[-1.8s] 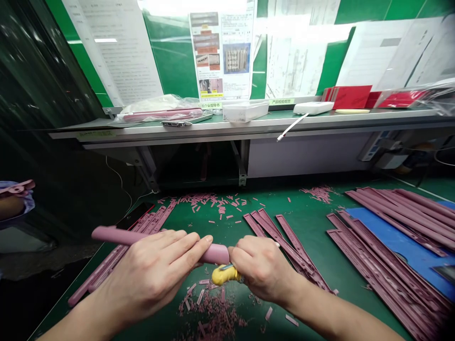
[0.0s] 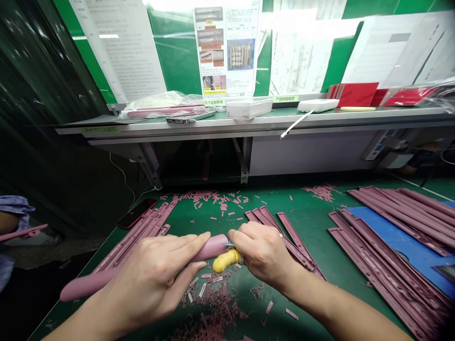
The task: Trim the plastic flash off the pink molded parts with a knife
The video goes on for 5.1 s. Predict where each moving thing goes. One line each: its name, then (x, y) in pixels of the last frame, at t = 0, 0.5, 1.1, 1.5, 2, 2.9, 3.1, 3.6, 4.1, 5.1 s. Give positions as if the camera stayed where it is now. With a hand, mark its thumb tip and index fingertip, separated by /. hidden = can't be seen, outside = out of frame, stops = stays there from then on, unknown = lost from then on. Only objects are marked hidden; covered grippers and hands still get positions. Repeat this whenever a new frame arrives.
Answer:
long pink molded shell: (146, 269) (138, 275) (187, 261) (181, 214) (196, 224) (205, 210) (219, 208) (236, 214) (223, 240) (189, 257)
small metal trimming knife: (236, 245) (234, 237) (237, 241) (246, 225) (254, 210) (225, 242) (233, 254) (247, 269) (252, 234) (244, 242)
left hand: (198, 260)/(217, 238) (201, 265)/(215, 239) (202, 265)/(217, 239) (191, 245)/(214, 241) (210, 227)/(216, 208) (222, 231)/(216, 218) (231, 245)/(236, 240) (203, 220)/(206, 210) (235, 252)/(234, 258) (184, 265)/(197, 245)
right hand: (233, 239)/(239, 249) (228, 237)/(237, 241) (229, 249)/(231, 251) (227, 261)/(233, 248) (244, 212)/(241, 209) (212, 216)/(213, 222) (217, 230)/(221, 230) (217, 272)/(221, 261) (225, 230)/(223, 236) (238, 253)/(227, 233)

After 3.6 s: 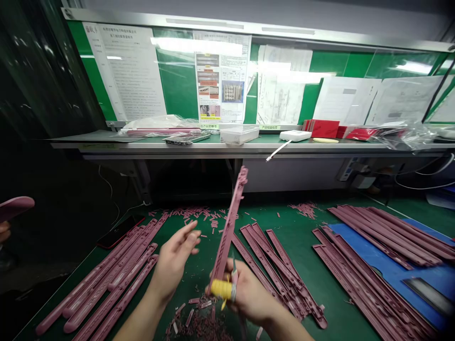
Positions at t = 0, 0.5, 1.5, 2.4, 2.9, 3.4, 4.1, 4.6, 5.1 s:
long pink molded shell: (227, 232) (214, 259) (181, 276) (169, 276) (189, 271) (195, 270) (199, 289) (184, 276) (194, 283)
small metal trimming knife: (237, 289) (241, 252) (234, 259) (243, 246) (213, 300) (215, 270) (218, 236) (214, 304) (219, 251)
left hand: (196, 238)/(199, 229) (225, 272)/(224, 279) (174, 287)/(188, 266) (178, 271)/(174, 247) (188, 240)/(197, 242) (194, 244)/(199, 247) (207, 249)/(213, 247) (186, 220)/(192, 221) (201, 231)/(206, 227)
right hand: (207, 293)/(211, 282) (217, 249)/(215, 254) (229, 270)/(219, 251) (237, 255)/(229, 238) (205, 265)/(201, 270) unknown

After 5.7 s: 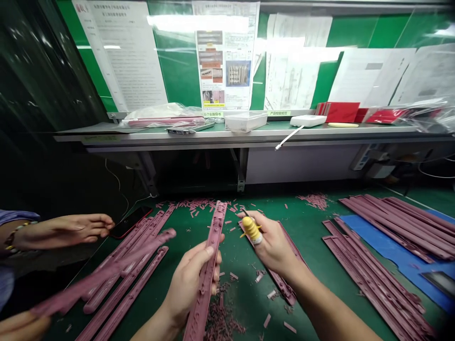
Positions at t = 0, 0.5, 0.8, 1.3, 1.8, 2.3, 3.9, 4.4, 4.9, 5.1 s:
long pink molded shell: (207, 270) (207, 286) (204, 289) (188, 249) (205, 268) (207, 270) (119, 232) (191, 260) (177, 231) (173, 231)
small metal trimming knife: (250, 227) (234, 219) (227, 236) (224, 282) (226, 220) (226, 225) (226, 275) (244, 262) (233, 264) (233, 271)
left hand: (217, 245)/(220, 234) (217, 248)/(219, 235) (219, 242)/(221, 228) (193, 208)/(194, 198) (208, 244)/(214, 229) (211, 249)/(217, 235) (113, 246)/(126, 211) (210, 277)/(223, 254) (190, 258)/(213, 255) (189, 259)/(212, 255)
right hand: (247, 222)/(239, 216) (226, 231)/(241, 231) (226, 244)/(235, 247) (216, 302)/(214, 300) (220, 226)/(226, 238) (221, 230)/(223, 244) (217, 277)/(208, 272) (232, 272)/(230, 279) (221, 277)/(236, 272) (228, 269)/(238, 275)

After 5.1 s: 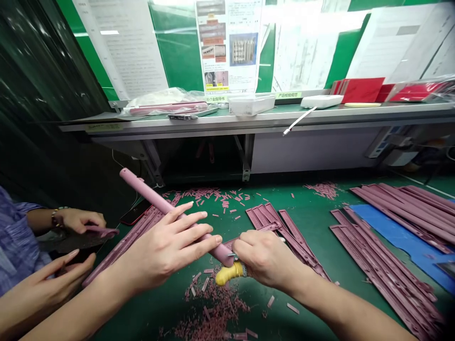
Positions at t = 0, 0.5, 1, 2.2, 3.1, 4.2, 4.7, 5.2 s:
long pink molded shell: (178, 217) (167, 256) (175, 282) (212, 257) (197, 231) (195, 230) (206, 231) (201, 231)
small metal trimming knife: (237, 256) (241, 254) (238, 248) (266, 247) (217, 269) (213, 303) (214, 277) (256, 246)
left hand: (194, 244)/(217, 240) (200, 260)/(217, 237) (209, 272)/(218, 239) (212, 267)/(215, 237) (192, 212)/(202, 211) (194, 212)/(204, 208) (218, 218)/(214, 203) (215, 229)/(211, 211)
right hand: (232, 254)/(243, 260) (244, 244)/(247, 258) (242, 240)/(246, 254) (260, 217)/(253, 225) (198, 300)/(212, 280) (210, 305)/(203, 310) (211, 287)/(212, 277) (250, 244)/(251, 240)

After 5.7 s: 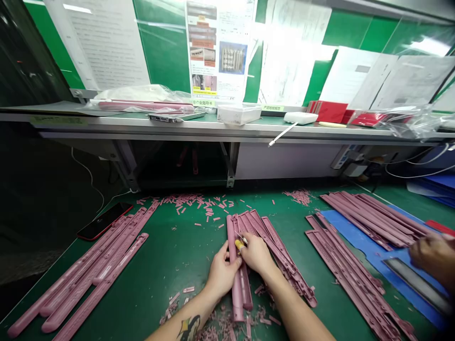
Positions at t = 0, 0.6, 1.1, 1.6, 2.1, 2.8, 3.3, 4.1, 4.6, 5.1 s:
small metal trimming knife: (244, 242) (203, 173) (215, 203) (258, 306) (234, 335) (238, 262) (254, 278) (226, 249) (231, 256) (238, 259)
long pink molded shell: hidden hidden (194, 188) (224, 313) (177, 299) (187, 297) (184, 295) (142, 239) (165, 302) (183, 282)
left hand: (238, 257)/(229, 238) (237, 277)/(241, 257) (176, 236)/(176, 215) outside (197, 269)/(201, 257) (202, 287)/(206, 260) (196, 296)/(199, 259) (159, 258)/(196, 244) (175, 311)/(198, 262) (188, 247)/(193, 239)
right hand: (240, 241)/(239, 235) (202, 177)/(205, 175) (197, 194)/(197, 200) (268, 277)/(257, 260) (301, 295)/(288, 286) (229, 276)/(224, 255) (240, 263)/(231, 272) (217, 253)/(227, 253) (230, 255)/(233, 259) (231, 244)/(221, 241)

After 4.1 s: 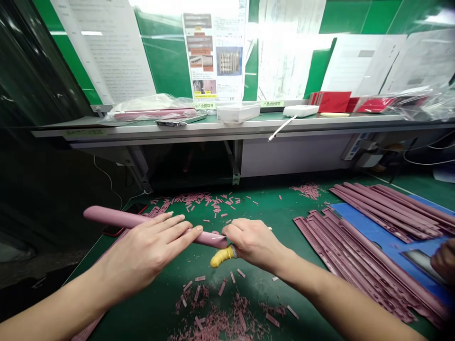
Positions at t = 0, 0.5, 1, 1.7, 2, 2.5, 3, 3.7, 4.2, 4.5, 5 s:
small metal trimming knife: (230, 238) (233, 241) (242, 246) (213, 243) outside (220, 215) outside (217, 246) (215, 267) (201, 275) (201, 265)
long pink molded shell: (156, 226) (177, 276) (193, 266) (195, 276) (180, 255) (198, 277) (187, 254) (197, 284) (140, 236) (86, 264) (77, 244)
left hand: (171, 244)/(202, 232) (186, 285)/(203, 244) (196, 236)/(200, 231) (202, 230)/(207, 225) (185, 202)/(192, 202) (210, 239)/(209, 229) (192, 206)/(197, 199) (205, 246)/(206, 232) (139, 258)/(160, 232) (163, 290)/(164, 242) (138, 283)/(158, 234)
right hand: (222, 241)/(231, 241) (231, 239)/(235, 244) (235, 233)/(225, 231) (213, 249)/(220, 252) (194, 340)/(210, 323) (210, 226)/(226, 224) outside/(211, 334) (210, 249)/(224, 253) (223, 270)/(213, 262) (215, 280)/(200, 275) (217, 268)/(202, 262)

